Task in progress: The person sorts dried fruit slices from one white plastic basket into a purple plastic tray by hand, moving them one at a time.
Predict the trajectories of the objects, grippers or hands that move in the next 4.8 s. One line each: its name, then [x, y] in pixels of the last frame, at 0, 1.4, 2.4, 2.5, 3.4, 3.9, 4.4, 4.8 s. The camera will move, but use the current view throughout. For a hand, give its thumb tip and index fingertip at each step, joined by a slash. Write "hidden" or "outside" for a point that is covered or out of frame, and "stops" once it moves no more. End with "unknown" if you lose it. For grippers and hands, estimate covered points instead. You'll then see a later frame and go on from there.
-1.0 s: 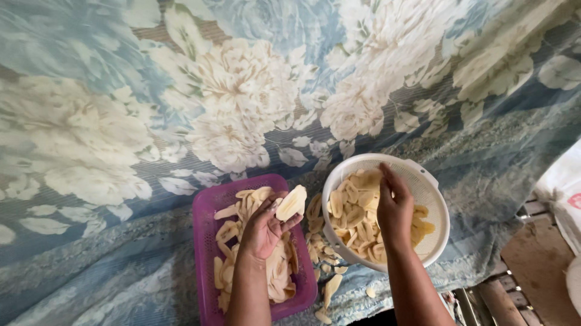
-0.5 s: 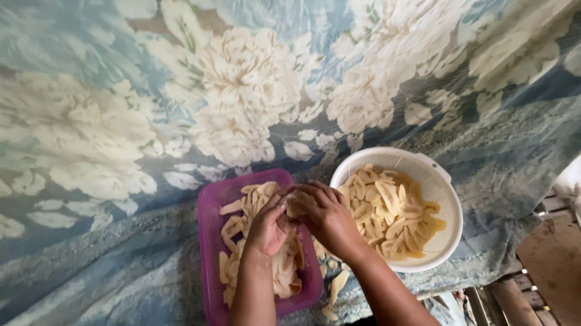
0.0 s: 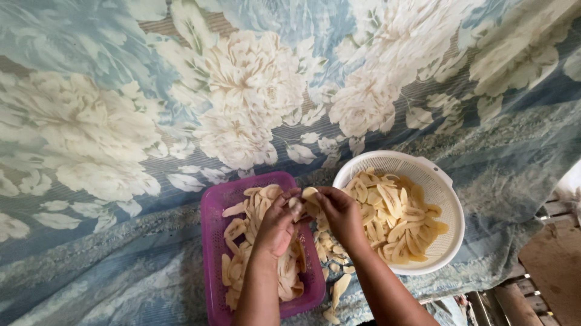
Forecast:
small stack of pale fruit slices: [307, 199] [323, 210] [304, 209] [294, 202] hidden hidden hidden hidden
left hand: [296, 204]/[299, 190] [319, 211]/[316, 191] [299, 209]/[297, 204] [289, 206]/[287, 199] [278, 225]/[271, 218] [289, 206]/[291, 202] [265, 217]/[262, 201] [246, 214]/[247, 200]
right hand: [319, 197]/[316, 190] [340, 206]/[340, 194] [337, 207]/[332, 202] [336, 208]/[331, 201] [373, 192]/[371, 177] [313, 218]/[308, 202] [400, 186]/[400, 173] [361, 200]/[357, 189]

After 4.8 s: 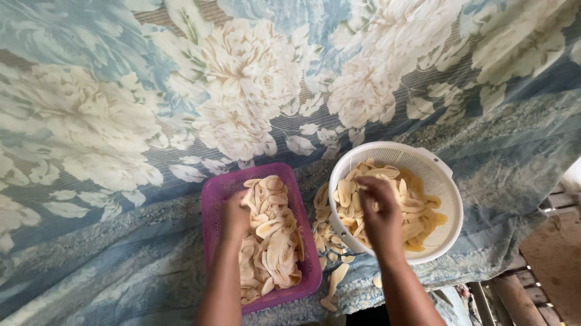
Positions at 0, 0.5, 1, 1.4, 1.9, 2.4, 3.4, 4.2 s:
small bunch of pale fruit slices: [248, 197] [278, 195] [280, 191] [298, 189] [302, 191] [310, 187] hidden hidden
rounded yellow fruit slice: hidden hidden [350, 181] [396, 190] [396, 190] [396, 190] [396, 190] hidden
thin yellow fruit slice: hidden hidden hidden [311, 204] [380, 172] hidden hidden hidden
left hand: [247, 205]/[249, 192] [280, 205]/[277, 188] [280, 198]/[278, 178] [305, 198]/[300, 182] [295, 196]/[299, 180] [300, 199]/[307, 181] [295, 189]/[295, 190] [265, 190]/[255, 188]
right hand: [360, 193]/[357, 182] [298, 213]/[299, 199] [357, 184]/[358, 179] [324, 198]/[326, 187] [386, 173]/[388, 166] [314, 211]/[309, 197] [353, 188]/[350, 179] [371, 186]/[367, 180]

